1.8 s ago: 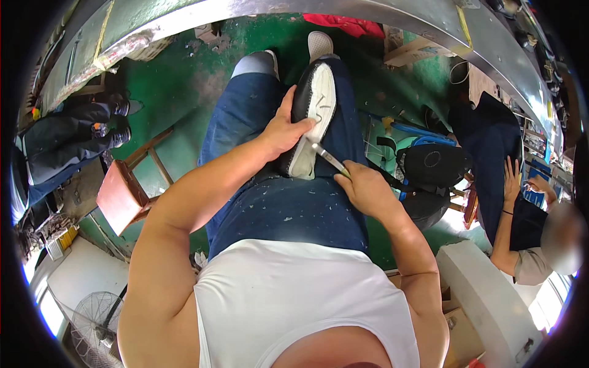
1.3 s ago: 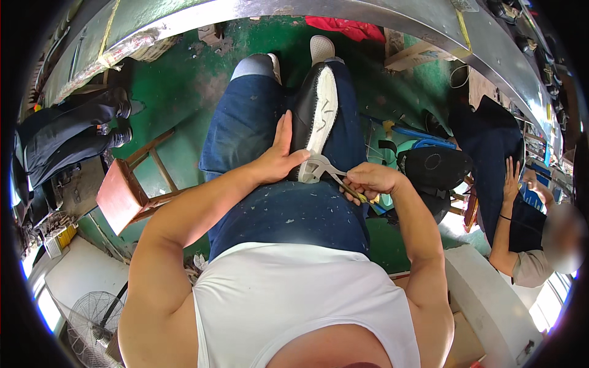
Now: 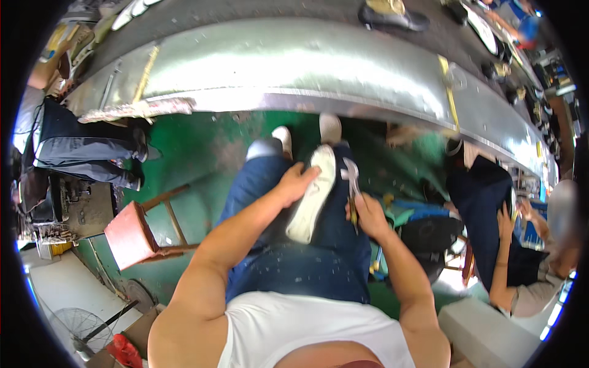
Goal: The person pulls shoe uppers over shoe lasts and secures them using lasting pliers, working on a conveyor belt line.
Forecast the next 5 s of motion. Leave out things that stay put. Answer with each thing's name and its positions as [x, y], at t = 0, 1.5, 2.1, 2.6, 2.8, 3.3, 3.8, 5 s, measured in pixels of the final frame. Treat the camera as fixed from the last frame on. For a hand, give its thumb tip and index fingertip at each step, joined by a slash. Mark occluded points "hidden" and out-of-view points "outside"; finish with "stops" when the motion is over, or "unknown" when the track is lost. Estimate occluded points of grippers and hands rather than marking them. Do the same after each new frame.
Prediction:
metal lasting pliers: [352, 187] [407, 66] [404, 66] [381, 45] [378, 39] [387, 195] [350, 213] [335, 196]
black shoe on a last, white insole: [310, 195] outside outside outside outside outside hidden hidden
black shoe on a last, white insole: hidden outside outside [215, 5] [183, 91] [327, 206] [307, 201] [310, 204]
left hand: [315, 169]/[312, 170] outside outside [191, 29]/[202, 30] [182, 128]/[191, 113] [327, 223]/[330, 180] [314, 178]/[310, 138] [311, 178]/[321, 152]
right hand: [358, 195]/[350, 207] [405, 76]/[413, 56] [400, 72]/[409, 55] [389, 56]/[398, 44] [387, 52]/[398, 41] [373, 208]/[378, 203] [344, 236]/[343, 228] [338, 217]/[342, 209]

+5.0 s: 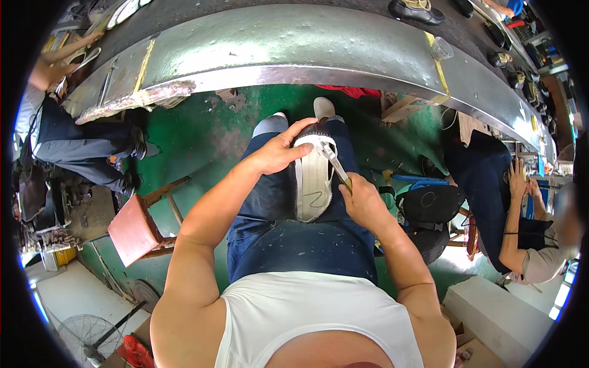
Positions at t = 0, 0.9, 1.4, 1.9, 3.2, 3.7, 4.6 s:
metal lasting pliers: [337, 166] [351, 131] [352, 145] [352, 152] [344, 162] [333, 152] [363, 179]
left hand: [312, 148]/[319, 123] [322, 135]/[324, 123] [305, 146]/[306, 147] [304, 194]/[306, 160] [316, 171]/[320, 147] [314, 178]/[305, 154] [346, 135]/[335, 128]
right hand: [342, 185]/[345, 177] [346, 146]/[339, 143] [334, 166]/[346, 160] [347, 177]/[351, 169] [353, 179]/[356, 176] [336, 161]/[347, 162] [355, 195]/[355, 190]

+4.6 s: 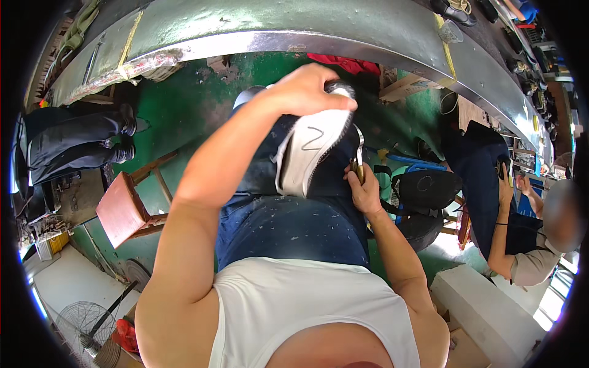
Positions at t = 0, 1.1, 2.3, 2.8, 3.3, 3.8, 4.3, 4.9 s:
metal lasting pliers: [359, 156] [335, 148] [351, 142] [318, 166] [325, 184] [335, 192] [317, 182] [332, 192]
left hand: [344, 108]/[333, 100] [318, 123]/[315, 111] [319, 136]/[319, 119] [318, 132]/[319, 123] [316, 147]/[309, 121] [314, 144]/[302, 118] [317, 143]/[308, 121] [311, 168]/[298, 135]
right hand: [350, 173]/[350, 167] [329, 163]/[325, 165] [352, 159]/[354, 167] [329, 185]/[337, 171] [332, 201]/[342, 198] [343, 209]/[350, 208] [328, 198]/[339, 190] [341, 205]/[350, 205]

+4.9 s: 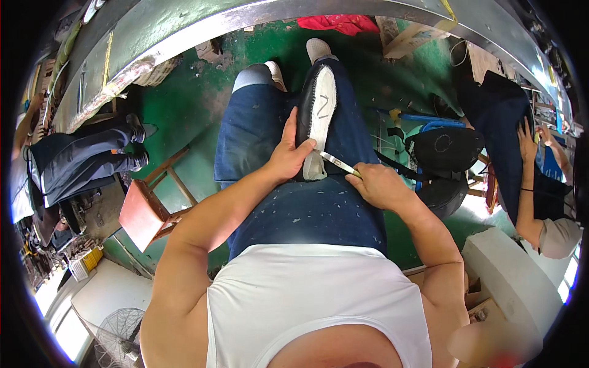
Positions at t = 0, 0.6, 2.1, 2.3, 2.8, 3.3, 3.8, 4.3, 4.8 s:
metal lasting pliers: [339, 164] [337, 141] outside outside outside outside [380, 112] [317, 120] [324, 107]
black shoe on a last, white insole: [318, 120] [317, 119] outside outside outside outside outside hidden hidden
black shoe on a last, white insole: hidden hidden hidden hidden hidden [302, 121] [307, 116] [282, 132] [292, 127]
left hand: [313, 142]/[295, 109] [313, 158]/[294, 116] outside outside outside [289, 154]/[282, 110] [325, 84]/[320, 53] [276, 95]/[277, 65] [290, 84]/[295, 61]
right hand: [349, 177]/[361, 176] [349, 164]/[357, 167] outside outside outside outside [372, 142]/[369, 132] [323, 149]/[316, 143] [322, 128]/[323, 127]

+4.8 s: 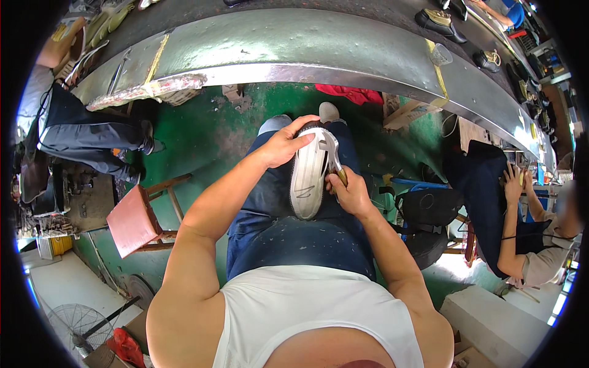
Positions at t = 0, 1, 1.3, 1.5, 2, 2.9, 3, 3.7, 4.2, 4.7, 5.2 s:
metal lasting pliers: [335, 161] [352, 144] [352, 159] [358, 162] [338, 183] [337, 166] [340, 169] [339, 156] [330, 186] [370, 179] [340, 173]
black shoe on a last, white insole: [311, 171] [319, 168] [324, 170] [328, 171] [333, 170] [322, 163] [324, 164] [324, 166] [324, 168] [324, 158] [322, 176]
left hand: [315, 136]/[320, 119] [314, 150]/[328, 117] [312, 163]/[323, 137] [311, 181]/[324, 152] [313, 198]/[312, 158] [309, 159]/[310, 144] [316, 165]/[320, 144] [316, 182]/[317, 157] [308, 197]/[301, 157] [347, 119]/[339, 114] [309, 151]/[316, 156]
right hand: [332, 177]/[331, 178] [329, 165]/[345, 158] [339, 176]/[348, 169] [346, 179]/[354, 172] [357, 198]/[354, 176] [345, 183]/[349, 170] [345, 184]/[350, 174] [345, 167]/[350, 167] [337, 199]/[340, 193] [360, 195]/[358, 190] [353, 189]/[358, 174]

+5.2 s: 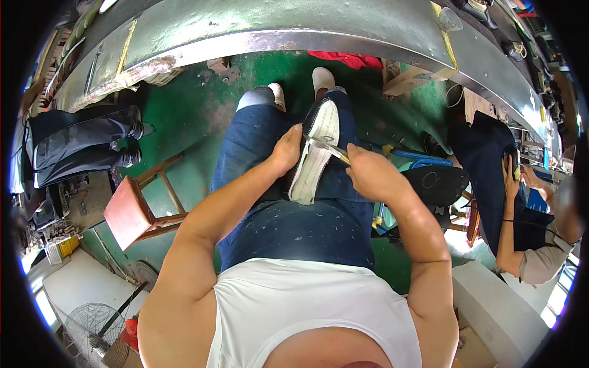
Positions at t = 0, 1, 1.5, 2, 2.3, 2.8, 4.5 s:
metal lasting pliers: [332, 150] [342, 128] [332, 175] [338, 180] [346, 187] [348, 186] outside
black shoe on a last, white insole: [314, 151] [315, 152] [316, 152] [323, 150] [330, 152] [337, 143] [221, 115]
left hand: [299, 124]/[309, 129] [329, 135]/[315, 125] [332, 137]/[320, 128] [323, 156]/[310, 124] [330, 160]/[315, 128] [330, 159]/[313, 128] [231, 90]/[242, 92]
right hand: [348, 168]/[353, 150] [350, 143]/[351, 151] [345, 192]/[348, 177] [348, 196]/[353, 199] [351, 203]/[361, 193] [354, 202]/[363, 195] outside

